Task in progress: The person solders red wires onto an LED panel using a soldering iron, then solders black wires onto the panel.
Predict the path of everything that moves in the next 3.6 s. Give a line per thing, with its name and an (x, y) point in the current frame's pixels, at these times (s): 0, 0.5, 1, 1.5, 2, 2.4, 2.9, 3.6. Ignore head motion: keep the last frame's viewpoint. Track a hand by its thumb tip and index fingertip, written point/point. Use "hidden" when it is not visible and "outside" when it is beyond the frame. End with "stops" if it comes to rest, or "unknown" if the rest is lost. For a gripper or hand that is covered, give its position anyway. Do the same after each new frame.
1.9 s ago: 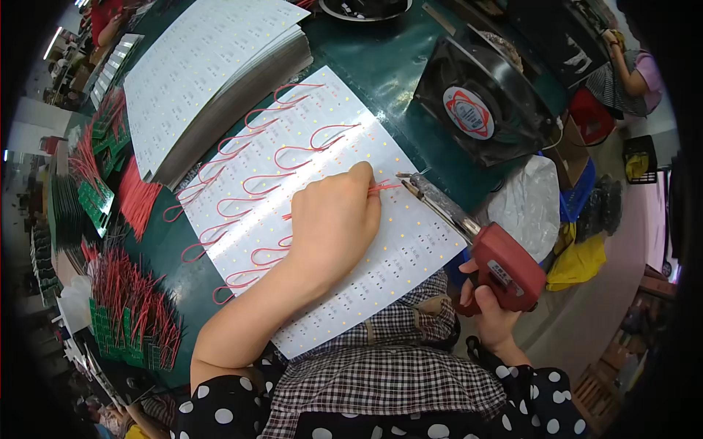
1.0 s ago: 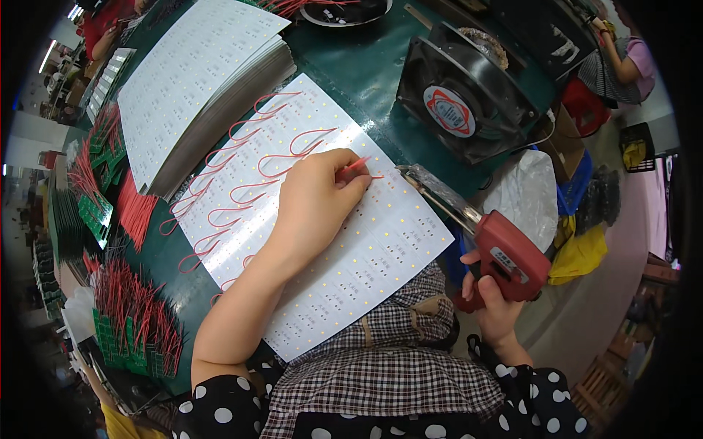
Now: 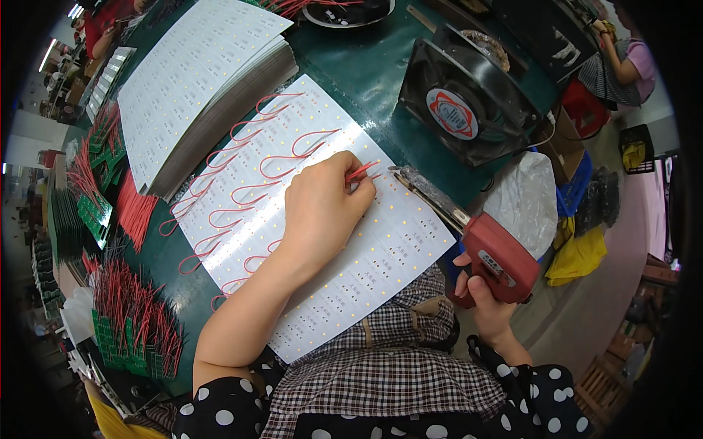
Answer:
red soldering gun: (487, 245) (501, 259) (424, 332) (398, 353) (395, 351) (398, 348) (399, 350) (412, 340)
small bunch of red wires: (358, 173) (297, 170) (246, 332) (263, 339) (262, 335) (265, 333) (264, 332) (205, 331)
left hand: (364, 183)/(351, 179) (296, 178)/(290, 174) (255, 334)/(252, 328) (271, 340)/(266, 337) (271, 338)/(266, 334) (274, 337)/(267, 334) (271, 336)/(266, 335) (223, 329)/(221, 325)
right hand: (464, 280)/(473, 247) (485, 292)/(490, 257) (418, 370)/(411, 332) (394, 386)/(389, 345) (388, 384)/(386, 346) (390, 381)/(390, 355) (393, 384)/(388, 344) (408, 378)/(404, 334)

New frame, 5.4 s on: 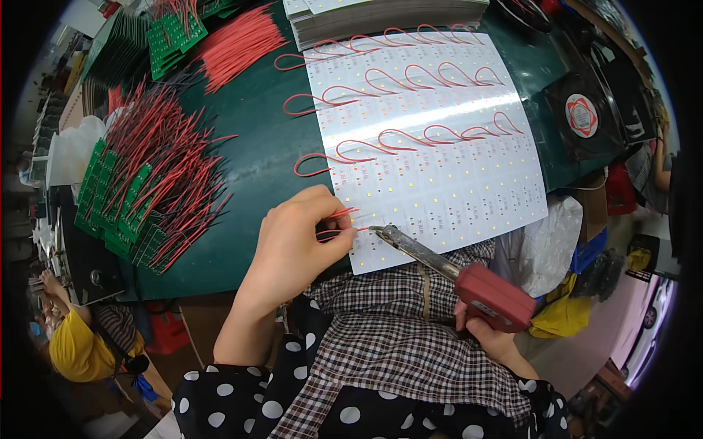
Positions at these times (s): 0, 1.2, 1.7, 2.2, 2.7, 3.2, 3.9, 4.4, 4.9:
red soldering gun: (479, 289) (630, 149) (564, 273) (496, 287) (487, 290) (506, 284) (509, 285) (496, 292) (508, 289)
small bunch of red wires: (333, 219) hidden (352, 226) (366, 220) (368, 220) (327, 221) (378, 213) stops
left hand: (347, 232)/(338, 225) (277, 205)/(277, 207) (367, 223)/(362, 219) (373, 230)/(370, 222) (377, 231)/(370, 226) (340, 228)/(333, 220) (389, 222)/(383, 216) stops
right hand: (466, 324)/(462, 296) (620, 152)/(616, 158) (553, 308)/(555, 259) (487, 322)/(480, 283) (472, 323)/(467, 302) (493, 321)/(484, 284) (497, 325)/(494, 285) (475, 327)/(478, 298) (492, 326)/(491, 284)

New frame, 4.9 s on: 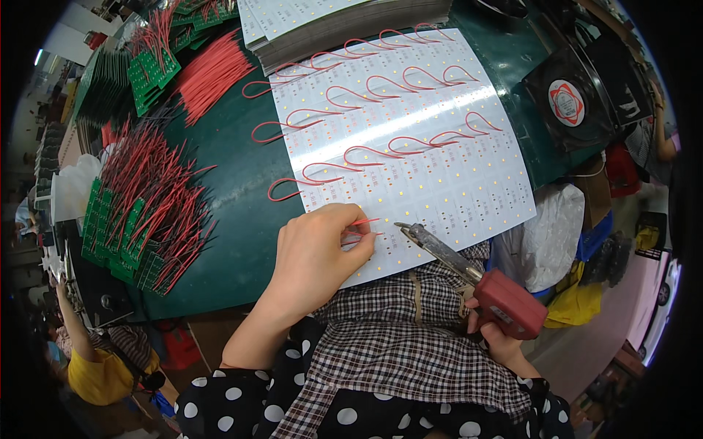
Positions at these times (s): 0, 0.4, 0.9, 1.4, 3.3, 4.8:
red soldering gun: (497, 294) (508, 289) (492, 294) (489, 294) (493, 299) (512, 293)
small bunch of red wires: (357, 226) (379, 217) (362, 229) (366, 223) (376, 234) (389, 222)
left hand: (367, 238)/(356, 231) (374, 214)/(376, 211) (370, 238)/(364, 229) (371, 237)/(364, 229) (391, 231)/(381, 230) (405, 224)/(397, 217)
right hand: (480, 333)/(480, 289) (496, 331)/(496, 284) (472, 335)/(476, 295) (474, 328)/(472, 294) (470, 335)/(476, 301) (495, 331)/(500, 288)

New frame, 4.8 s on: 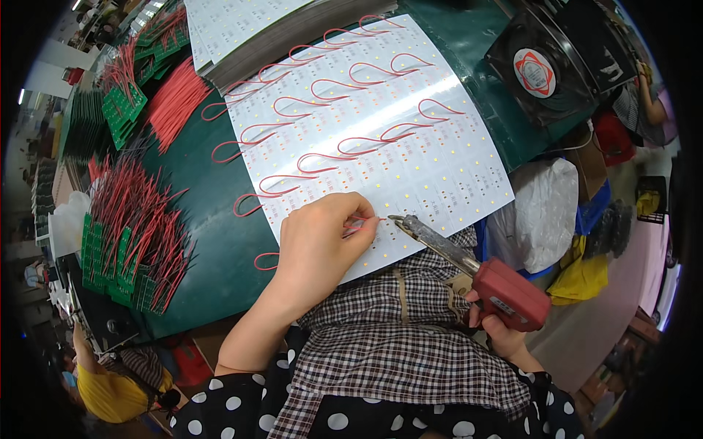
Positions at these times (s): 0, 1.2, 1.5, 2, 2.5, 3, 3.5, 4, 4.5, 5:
red soldering gun: (497, 284) (514, 274) (517, 275) (500, 284) (516, 276) (530, 268) (516, 277) (506, 286) (654, 244) (640, 163)
small bunch of red wires: (354, 224) (339, 187) (389, 216) (381, 218) (379, 218) (388, 202) (396, 207) (393, 206) hidden hidden
left hand: (370, 224)/(363, 218) (355, 200)/(350, 189) (389, 219)/(386, 214) (394, 219)/(385, 213) (383, 219)/(377, 214) (404, 183)/(397, 184) (406, 208)/(400, 204) (404, 208)/(397, 205) (389, 209)/(386, 205) (224, 147)/(217, 142)
right hand: (481, 326)/(484, 279) (498, 314)/(498, 266) (501, 316)/(500, 271) (476, 322)/(486, 281) (501, 317)/(502, 270) (519, 306)/(517, 260) (500, 317)/(500, 269) (483, 317)/(491, 283) (632, 245)/(638, 210) (629, 172)/(633, 157)

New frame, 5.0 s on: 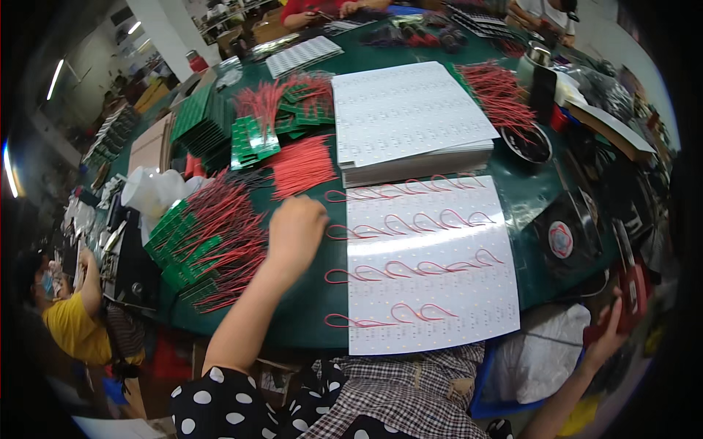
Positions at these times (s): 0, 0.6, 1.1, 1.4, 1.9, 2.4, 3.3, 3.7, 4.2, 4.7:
red soldering gun: (631, 291) (622, 340) (619, 341) (619, 344) (535, 379) (521, 377) (504, 389) (520, 376) (534, 373) (533, 375)
small bunch of red wires: hidden (301, 167) (287, 172) (289, 181) (446, 305) (457, 307) (459, 308) (442, 303) (421, 306) (456, 284)
left hand: (324, 222)/(321, 216) (300, 168)/(299, 165) (290, 171)/(290, 168) (295, 176)/(293, 176) (440, 310)/(442, 304) (450, 308)/(449, 306) (452, 312)/(448, 309) (437, 302)/(435, 297) (426, 316)/(430, 305) (473, 289)/(471, 284)
right hand: (619, 300)/(627, 287) (611, 345)/(623, 332) (607, 350)/(620, 337) (609, 353)/(622, 338) (515, 400)/(524, 374) (499, 402)/(512, 371) (472, 406)/(491, 383) (501, 399)/(511, 371) (520, 393)/(527, 368) (516, 396)/(525, 369)

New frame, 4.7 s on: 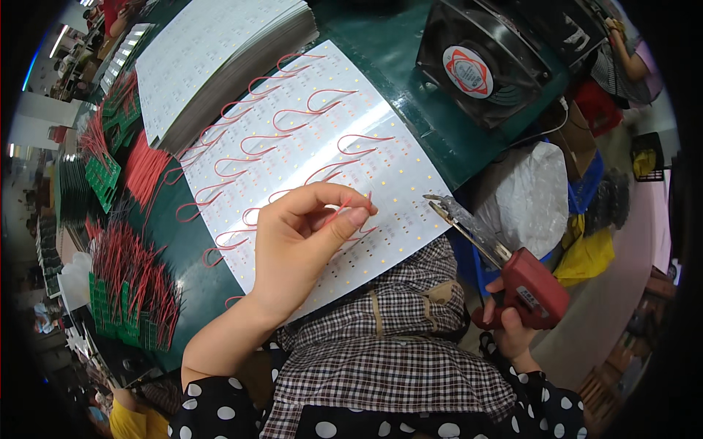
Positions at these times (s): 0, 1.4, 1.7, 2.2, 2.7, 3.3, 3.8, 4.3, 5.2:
red soldering gun: (522, 278) (505, 282) (499, 283) (496, 287) (493, 288) (513, 282) (529, 272) (516, 277) (513, 280)
small bunch of red wires: (330, 217) (376, 220) (386, 205) (392, 207) (384, 205) (381, 203) (377, 191) (400, 208) (396, 208)
left hand: (361, 213)/(358, 205) (386, 220)/(386, 198) (384, 215)/(387, 178) (387, 216)/(390, 177) (383, 220)/(385, 178) (383, 216)/(386, 184) (370, 190)/(375, 188) (403, 210)/(395, 207) (399, 212)/(392, 206)
right hand: (506, 315)/(509, 269) (491, 320)/(493, 273) (486, 323)/(482, 283) (469, 323)/(476, 286) (464, 326)/(473, 288) (493, 323)/(496, 280) (515, 306)/(519, 262) (504, 312)/(500, 272) (495, 316)/(497, 274)

